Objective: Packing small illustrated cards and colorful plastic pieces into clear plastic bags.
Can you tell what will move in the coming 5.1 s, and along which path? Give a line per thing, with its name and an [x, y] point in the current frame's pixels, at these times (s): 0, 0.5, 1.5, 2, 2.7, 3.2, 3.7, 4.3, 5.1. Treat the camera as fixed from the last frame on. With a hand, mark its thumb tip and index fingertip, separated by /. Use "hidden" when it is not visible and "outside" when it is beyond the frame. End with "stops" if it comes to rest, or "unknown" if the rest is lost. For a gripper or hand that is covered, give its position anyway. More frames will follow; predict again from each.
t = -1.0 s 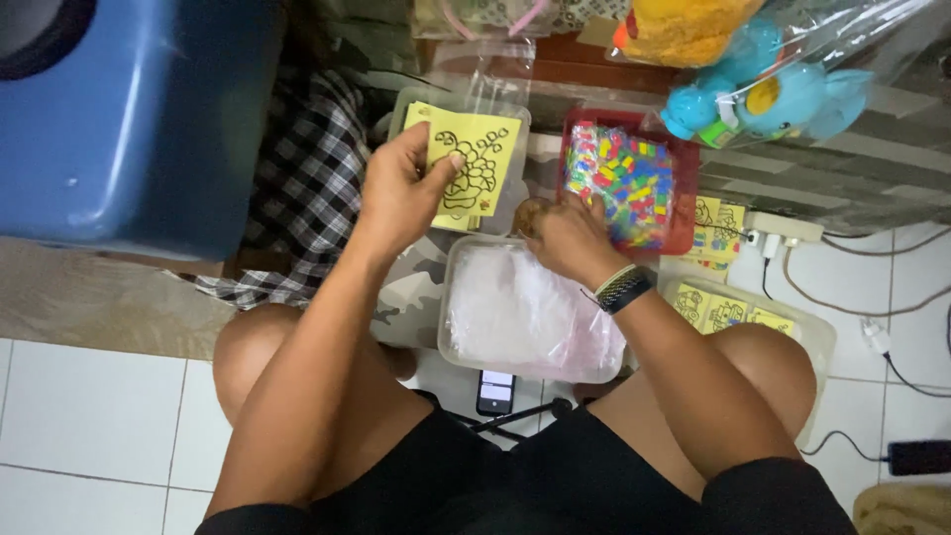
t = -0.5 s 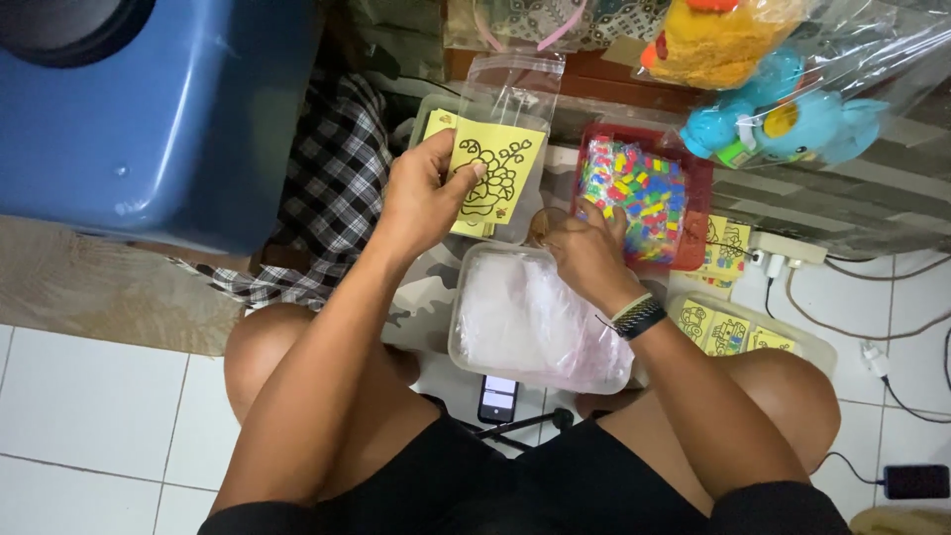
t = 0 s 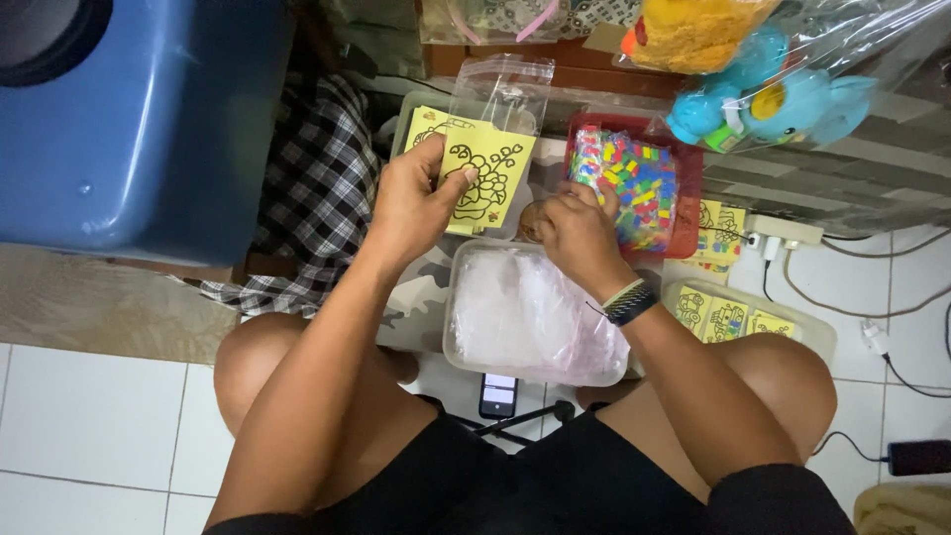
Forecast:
clear bag with yellow flower card: [484, 166] [530, 202] [515, 196] [503, 193] [542, 219] [544, 225] [544, 225] [539, 214] [553, 218]
small bunch of colorful plastic pieces: hidden hidden hidden hidden [604, 190] [618, 175] [604, 200] [559, 211] [565, 236]
left hand: [467, 176]/[469, 167] [509, 210]/[509, 196] [500, 196]/[498, 192] [488, 193]/[478, 192] [519, 226]/[513, 217] [524, 236]/[524, 222] [525, 233]/[520, 224] [527, 218]/[528, 216] [546, 242]/[550, 194]
right hand: [541, 224]/[545, 223] [662, 147]/[677, 147] [643, 166]/[637, 156] [632, 193]/[630, 182] [624, 191]/[601, 186] [611, 169]/[602, 164] [604, 198]/[597, 192] [628, 170]/[674, 88] [600, 178]/[581, 179]

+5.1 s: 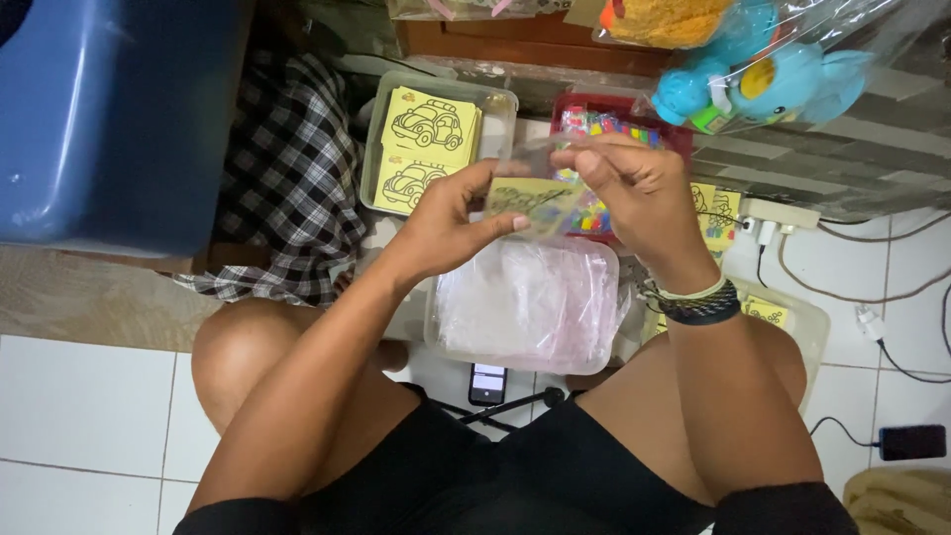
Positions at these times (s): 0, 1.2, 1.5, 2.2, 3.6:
clear bag with yellow flower card: [530, 201] [503, 194] [491, 189] [502, 187] [725, 168]
small bunch of colorful plastic pieces: [544, 218] [517, 218] [505, 214] [513, 206] [724, 197]
left hand: [525, 225]/[528, 176] [495, 176]/[508, 146] [481, 171]/[489, 139] [474, 165]/[475, 161] [492, 249]/[492, 234]
right hand: [577, 157]/[558, 159] [551, 149]/[570, 92] [537, 175]/[539, 128] [545, 169]/[545, 162] [742, 137]/[767, 134]

